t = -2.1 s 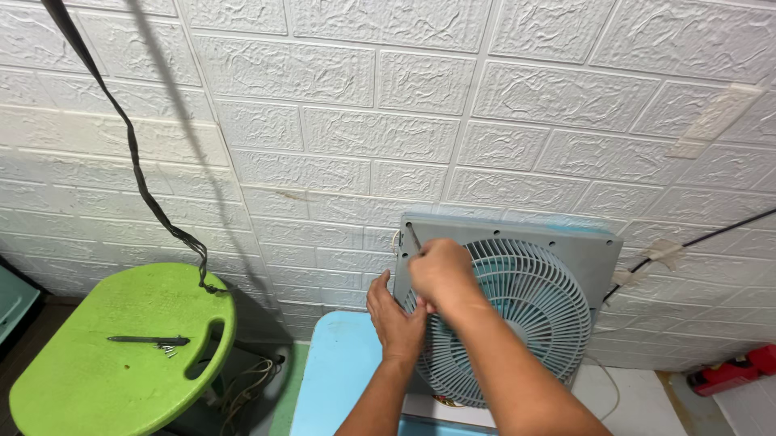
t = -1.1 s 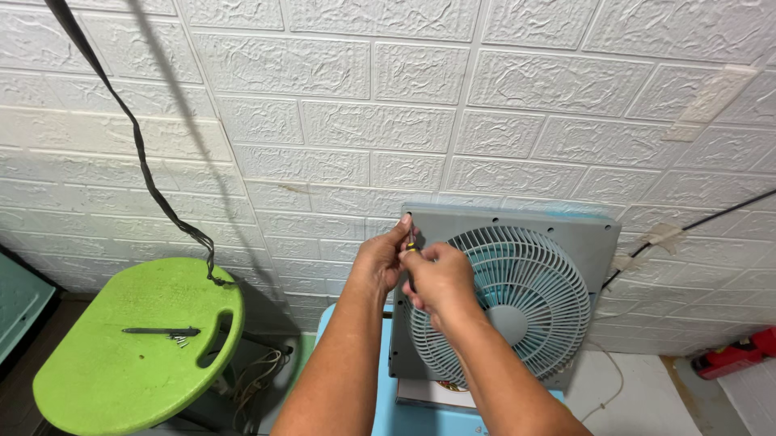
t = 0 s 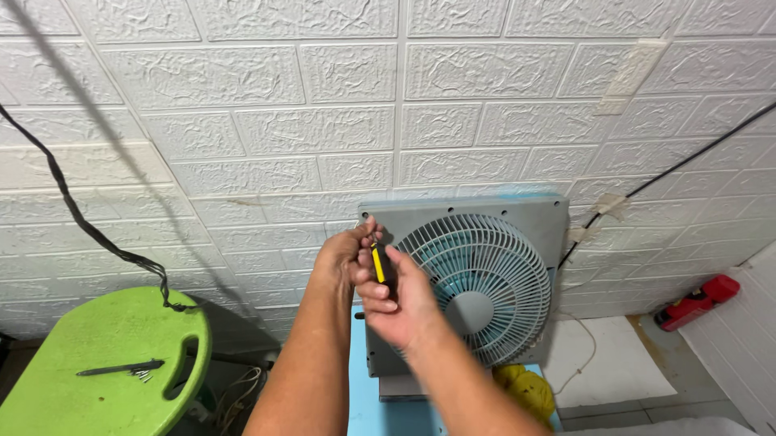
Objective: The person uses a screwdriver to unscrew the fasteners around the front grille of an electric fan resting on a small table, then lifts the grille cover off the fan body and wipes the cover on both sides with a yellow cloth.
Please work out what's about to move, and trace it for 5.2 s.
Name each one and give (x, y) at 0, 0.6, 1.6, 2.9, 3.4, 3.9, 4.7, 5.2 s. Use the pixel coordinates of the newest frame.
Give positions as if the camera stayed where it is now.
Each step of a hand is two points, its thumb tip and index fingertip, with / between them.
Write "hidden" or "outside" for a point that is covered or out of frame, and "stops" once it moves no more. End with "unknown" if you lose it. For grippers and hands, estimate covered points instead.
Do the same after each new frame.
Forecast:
left hand: (371, 218)/(377, 230) (366, 221)/(369, 227) (364, 224)/(374, 231) (361, 251)/(367, 245) (374, 221)/(382, 235) stops
right hand: (387, 246)/(367, 257) (360, 249)/(355, 264) (376, 242)/(365, 255) (380, 244)/(375, 250) (371, 253)/(373, 263) (374, 246)/(366, 254) (374, 264)/(371, 266) (373, 255)/(365, 264)

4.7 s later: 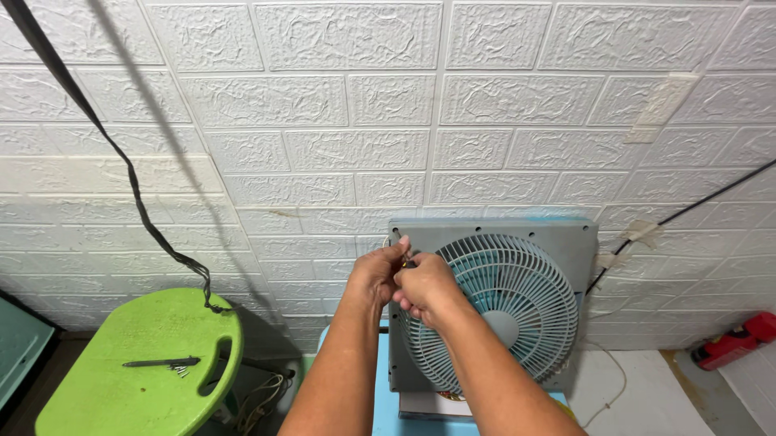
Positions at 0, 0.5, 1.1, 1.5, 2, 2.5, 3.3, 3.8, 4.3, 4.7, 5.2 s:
yellow and black screwdriver: (409, 263) (405, 276) (416, 267) (411, 267) (418, 280) (427, 300) (356, 370) (488, 308) (498, 289) (485, 275) (485, 260)
small metal screw: hidden hidden hidden (397, 230) (396, 232) (391, 246) (178, 377) hidden hidden hidden hidden
left hand: (402, 238)/(405, 246) (397, 240)/(405, 244) (404, 237)/(412, 242) (389, 244)/(402, 245) (390, 230)/(402, 240) (386, 233)/(393, 239) (190, 370)/(174, 375) (432, 285)/(393, 243) (470, 304)/(439, 219) (461, 298)/(442, 222) (471, 303)/(447, 219)
right hand: (400, 278)/(396, 279) (400, 268)/(391, 276) (421, 256)/(411, 257) (401, 276)/(400, 269) (407, 289)/(411, 277) (419, 309)/(419, 294) (351, 387)/(345, 375) (496, 305)/(477, 299) (503, 284)/(489, 285) (487, 269)/(481, 274) (488, 250)/(486, 256)

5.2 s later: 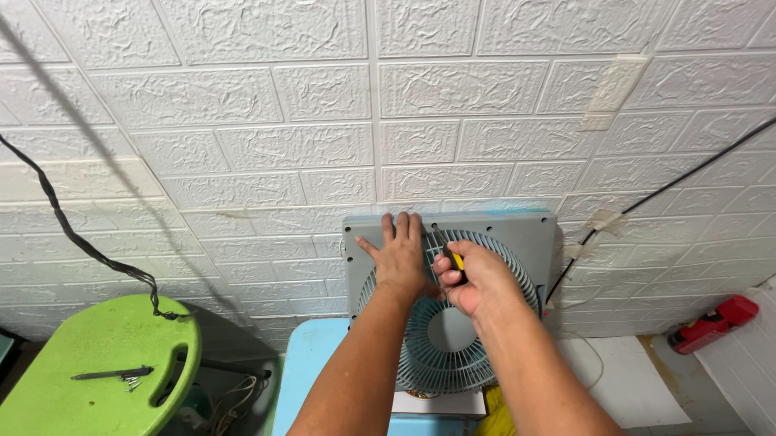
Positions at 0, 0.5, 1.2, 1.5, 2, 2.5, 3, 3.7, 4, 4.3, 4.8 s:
yellow and black screwdriver: (450, 256) (459, 263) (439, 237) (447, 266) (455, 266) (461, 269) (460, 263) (455, 279) (457, 269) (464, 264) (457, 272)
left hand: (437, 299)/(411, 215) (441, 301)/(415, 216) (442, 239)/(444, 253) (441, 235)/(446, 245) (444, 239)/(445, 255) (451, 239)/(457, 249) (456, 240)/(458, 248) (452, 240)/(455, 250) (448, 242)/(456, 251) (457, 244)/(457, 253) (447, 247)/(453, 255)
right hand: (453, 245)/(451, 251) (456, 251)/(453, 254) (444, 276)/(448, 264) (443, 245)/(430, 260) (456, 251)/(456, 271) (468, 260)/(447, 270) (457, 262)/(462, 275) (447, 266)/(449, 279) (460, 267)/(446, 273) (454, 270)/(465, 276) (451, 276)/(455, 289)

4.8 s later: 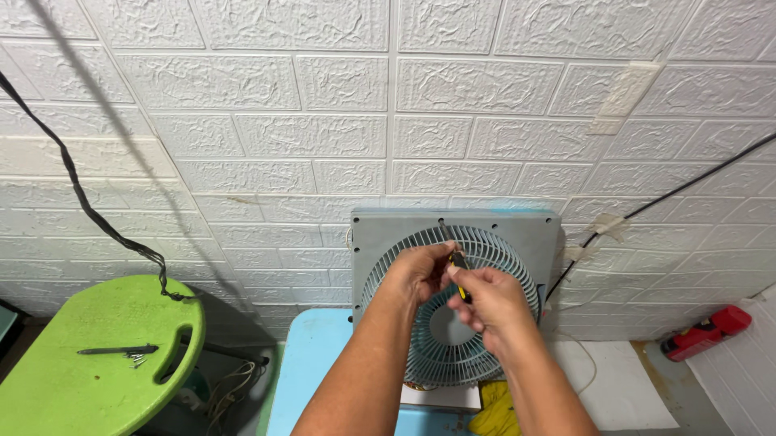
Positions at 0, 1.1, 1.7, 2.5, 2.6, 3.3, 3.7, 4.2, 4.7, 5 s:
right hand: (454, 271)/(457, 284) (478, 262)/(462, 263) (459, 284)/(466, 287) (459, 261)/(453, 273) (475, 264)/(450, 267) (474, 264)/(454, 265) (444, 285)/(444, 267) (453, 264)/(450, 273) (478, 262)/(459, 256) (459, 271)/(454, 266)

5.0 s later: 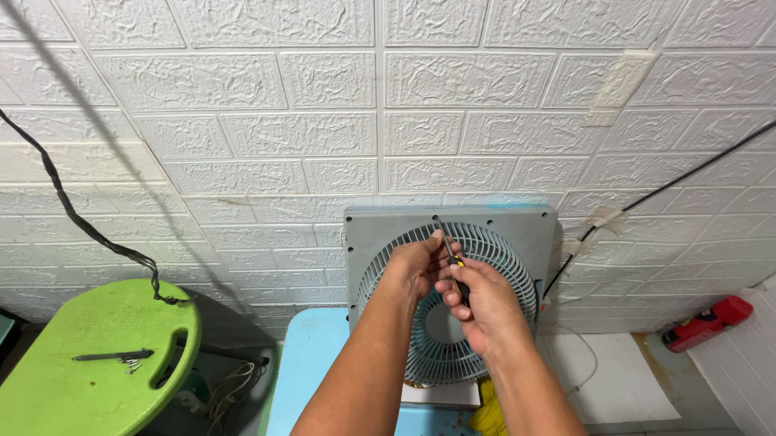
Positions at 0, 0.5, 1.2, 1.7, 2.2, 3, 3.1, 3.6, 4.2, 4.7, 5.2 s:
yellow and black screwdriver: (457, 266) (462, 275) (380, 355) (301, 424) (444, 324) (500, 278) (501, 278) (499, 264) (492, 255) (492, 247) (502, 259)
small metal screw: (436, 219) (434, 223) (227, 295) (147, 366) hidden hidden hidden hidden hidden hidden hidden
left hand: (436, 232)/(448, 240) (427, 226)/(443, 234) (236, 296)/(228, 294) (154, 358)/(143, 371) (342, 300)/(315, 266) (447, 291)/(438, 205) (449, 292)/(439, 205) (453, 293)/(444, 207) stops
right hand: (456, 268)/(451, 263) (464, 282)/(462, 273) (382, 373)/(377, 344) outside/(302, 417) (456, 332)/(444, 325) (507, 275)/(499, 280) (507, 272)/(502, 280) (503, 258)/(506, 268) (498, 256)/(493, 248) (482, 280)/(491, 263) (503, 272)/(508, 249)

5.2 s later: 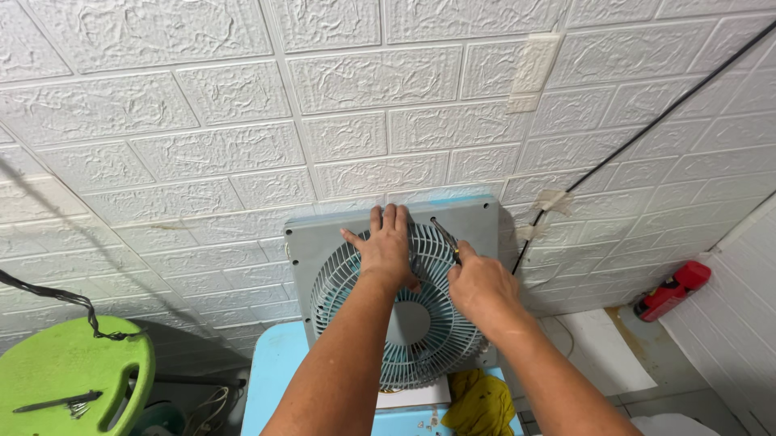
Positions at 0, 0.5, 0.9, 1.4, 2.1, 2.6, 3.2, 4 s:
yellow and black screwdriver: (456, 253) (462, 249) (461, 246) (455, 254) (454, 256) (445, 240) (482, 275) (426, 233)
grey and blue box fan: (400, 296) (400, 296) (400, 296) (400, 296) (400, 296) (400, 296) (400, 296) (401, 319)
right hand: (457, 266)/(462, 242) (457, 259)/(461, 238) (463, 258)/(460, 236) (442, 264)/(447, 249) (453, 256)/(453, 248) (444, 271)/(451, 242) (472, 285)/(473, 269) (425, 260)/(432, 243)

